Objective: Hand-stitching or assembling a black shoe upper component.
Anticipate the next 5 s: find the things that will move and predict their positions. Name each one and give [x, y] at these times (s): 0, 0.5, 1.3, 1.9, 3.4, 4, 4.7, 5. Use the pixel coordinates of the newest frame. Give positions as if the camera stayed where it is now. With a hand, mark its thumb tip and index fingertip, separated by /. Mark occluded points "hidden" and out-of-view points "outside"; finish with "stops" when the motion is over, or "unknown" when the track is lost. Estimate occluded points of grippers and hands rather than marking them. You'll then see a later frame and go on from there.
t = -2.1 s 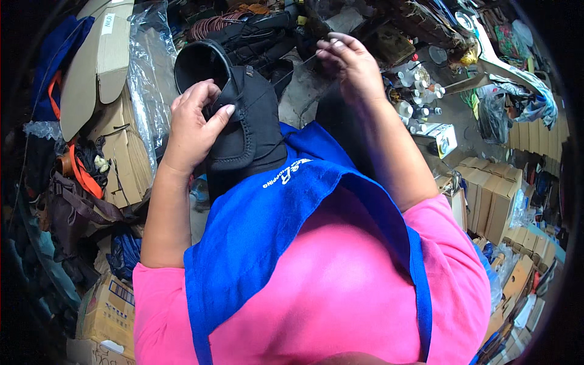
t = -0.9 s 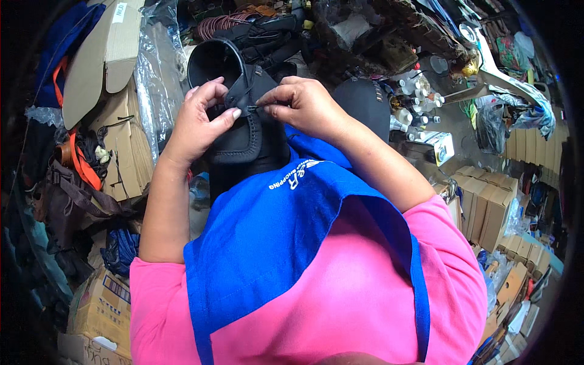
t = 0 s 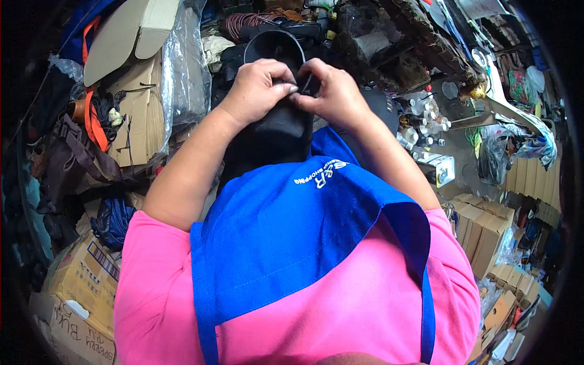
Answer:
black shoe upper: [276, 96] [346, 107] [347, 134] [352, 137] stops
needle with black thread: [297, 90] [245, 38] [348, 87] [403, 128] [404, 130] [373, 83] [290, 34] [421, 105]
left hand: [288, 86]/[286, 81] [231, 35]/[229, 29] [348, 137]/[345, 123] [430, 106]/[421, 98] [386, 120]/[387, 114] [357, 45]/[373, 59] [272, 19]/[286, 22] [462, 96]/[459, 85]
right hand: [297, 99]/[303, 74] [369, 114]/[372, 97] [446, 119]/[439, 107] [430, 141]/[414, 140] [425, 130]/[415, 139] [412, 99]/[392, 92] [445, 138]/[432, 126] [431, 97]/[414, 83]

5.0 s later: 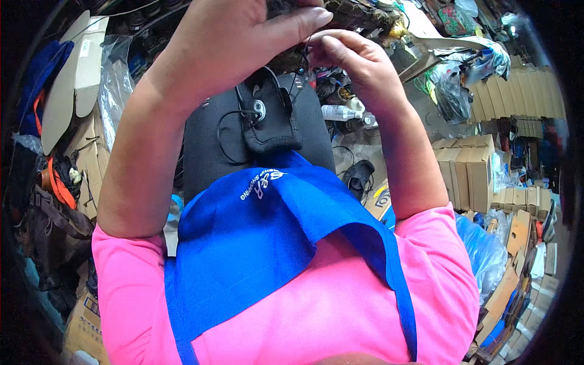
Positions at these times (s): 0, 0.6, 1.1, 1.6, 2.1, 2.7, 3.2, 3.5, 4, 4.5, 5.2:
needle with black thread: [306, 50] [348, 28] [318, 67] [270, 47] [211, 99] [211, 80] [202, 103] [198, 114] [193, 129] [200, 128] [232, 127]
blue-handled scissors: hidden hidden hidden hidden hidden hidden hidden hidden outside outside [390, 31]
left hand: [320, 11]/[314, 5] [308, 48]/[312, 45] [299, 79]/[299, 80] [230, 27]/[250, 31] [195, 59]/[200, 67] [189, 56]/[202, 53] [262, 114]/[258, 91] [252, 118]/[246, 113] [183, 135]/[181, 127] [185, 141]/[184, 132] [269, 124]/[266, 119]
right hand: [323, 42]/[305, 39] [357, 40]/[334, 46] [332, 64]/[332, 60] [343, 55]/[333, 61] [375, 103]/[372, 109] [373, 35]/[358, 25] [397, 3]/outside [398, 7]/[391, 4] outside outside [388, 49]/[386, 31]

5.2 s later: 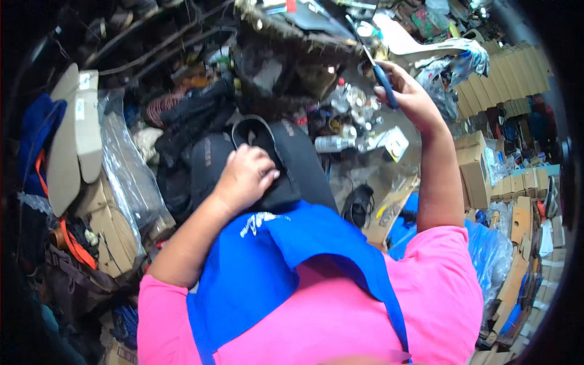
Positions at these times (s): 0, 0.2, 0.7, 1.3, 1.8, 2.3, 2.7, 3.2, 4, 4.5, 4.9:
needle with black thread: [240, 182] [249, 181] [271, 178] [272, 179] [163, 115] [54, 143] [61, 190] [62, 185] [55, 188] [54, 234] [114, 259]
blue-handled scissors: [376, 68] [356, 150] [320, 190] [310, 190] [323, 186] [338, 159] [359, 142] [356, 142] [348, 148] [351, 136] [343, 127]
left hand: [273, 175]/[269, 170] [268, 175]/[264, 172] [266, 183]/[263, 179] [266, 189]/[265, 184] [142, 130]/[152, 126] [32, 151]/[40, 138] [48, 187]/[51, 175] [47, 193]/[48, 186] [43, 195]/[43, 186] [42, 225]/[38, 218] [122, 280]/[118, 271]
right hand: [375, 89]/[372, 67] [371, 179]/[351, 148] [332, 205]/[311, 195] [315, 205]/[304, 194] [345, 204]/[317, 190] [363, 175]/[327, 161] [372, 167]/[355, 137] [365, 163]/[351, 137] [350, 164]/[342, 141] [352, 153]/[348, 131] [344, 138]/[337, 121]

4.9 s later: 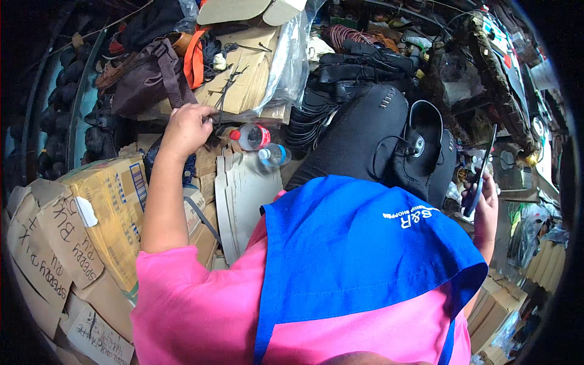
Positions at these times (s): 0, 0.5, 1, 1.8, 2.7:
black shoe upper: [422, 144] [422, 144] [422, 144] [430, 129] [404, 53]
needle with black thread: [222, 99] [226, 88] stops
blue-handled scissors: [480, 178] [511, 164] [527, 131] [525, 103] [525, 103]
left hand: [209, 120]/[213, 111] [188, 74]/[183, 68] [387, 161]/[406, 141] [426, 147]/[435, 137] [373, 41]/[374, 41]
right hand: [475, 186]/[478, 170] [506, 180]/[511, 163] [523, 142]/[527, 133] [491, 120]/[486, 130] [496, 117]/[493, 95]

